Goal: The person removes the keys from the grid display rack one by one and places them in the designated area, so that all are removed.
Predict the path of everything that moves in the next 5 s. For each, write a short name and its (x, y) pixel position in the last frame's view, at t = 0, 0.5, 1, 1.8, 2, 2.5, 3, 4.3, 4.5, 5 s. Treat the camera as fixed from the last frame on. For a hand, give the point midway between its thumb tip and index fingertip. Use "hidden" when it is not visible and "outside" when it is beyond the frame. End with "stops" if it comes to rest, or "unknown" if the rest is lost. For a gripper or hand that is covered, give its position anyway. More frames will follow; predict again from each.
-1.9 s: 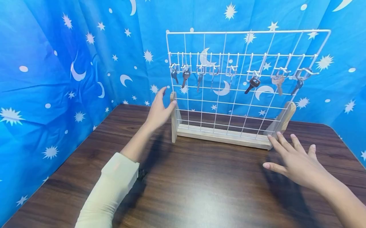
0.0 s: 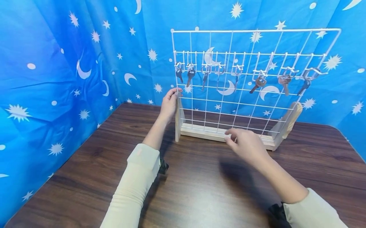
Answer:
silver key with ring: (180, 75) (180, 75) (180, 75) (180, 75) (176, 73) (176, 74) (177, 76) (186, 107) (187, 114) (189, 131)
right hand: (227, 135) (201, 121) (186, 100) (179, 77) (178, 75) (175, 74) (178, 76) (186, 106) (187, 113) (191, 128)

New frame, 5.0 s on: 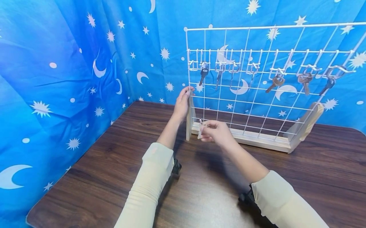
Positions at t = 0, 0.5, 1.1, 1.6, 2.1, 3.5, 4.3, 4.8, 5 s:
silver key with ring: (201, 130) (201, 140) (198, 148) stops
right hand: (203, 128) (203, 140) (200, 146) (200, 148) (199, 148) (203, 132) (204, 83) (201, 77) (201, 75)

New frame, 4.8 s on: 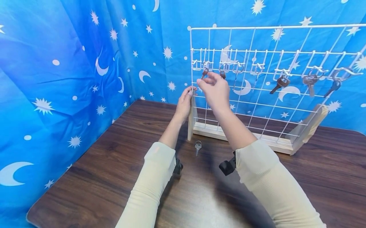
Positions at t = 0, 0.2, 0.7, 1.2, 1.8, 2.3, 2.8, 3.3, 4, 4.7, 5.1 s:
silver key with ring: (205, 74) (204, 75) (203, 75) (204, 77) (204, 78) (205, 77) (206, 83) (210, 106) (210, 133) (210, 143) (209, 149)
right hand: (205, 76) (205, 74) (206, 74) (208, 75) (208, 77) (209, 76) (209, 81) (213, 105) (213, 134) (213, 143) (212, 148)

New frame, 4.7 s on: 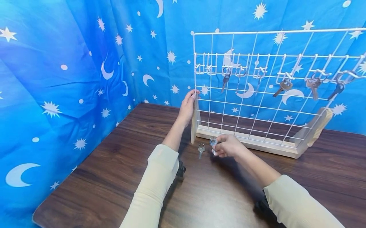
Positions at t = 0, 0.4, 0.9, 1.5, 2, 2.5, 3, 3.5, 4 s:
silver key with ring: (213, 146) (212, 152) stops
right hand: (216, 146) (215, 151) (213, 152) (212, 153) (212, 154) (214, 154) (220, 110) (228, 79) (229, 78)

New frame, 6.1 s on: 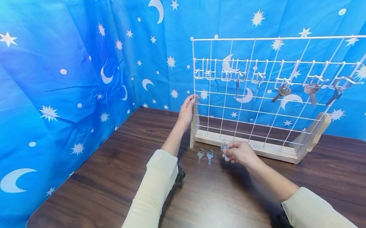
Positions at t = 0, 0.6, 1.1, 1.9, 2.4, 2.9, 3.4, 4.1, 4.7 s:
silver key with ring: (225, 152) (220, 158) stops
right hand: (226, 151) (222, 158) (221, 158) (222, 158) (222, 142) (237, 100) (240, 83) (238, 84) (240, 87)

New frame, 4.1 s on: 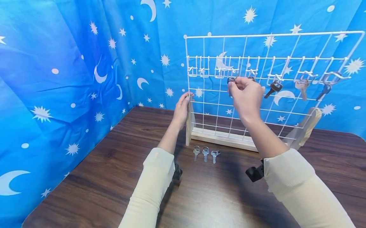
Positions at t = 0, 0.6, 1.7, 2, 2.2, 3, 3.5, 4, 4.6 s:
silver key with ring: (231, 83) (232, 85) (233, 90) (233, 97) (234, 106) (233, 141) (230, 151) (228, 156) (226, 156)
right hand: (231, 81) (233, 84) (234, 87) (233, 96) (234, 104) (235, 137) (231, 149) (229, 154) (227, 155)

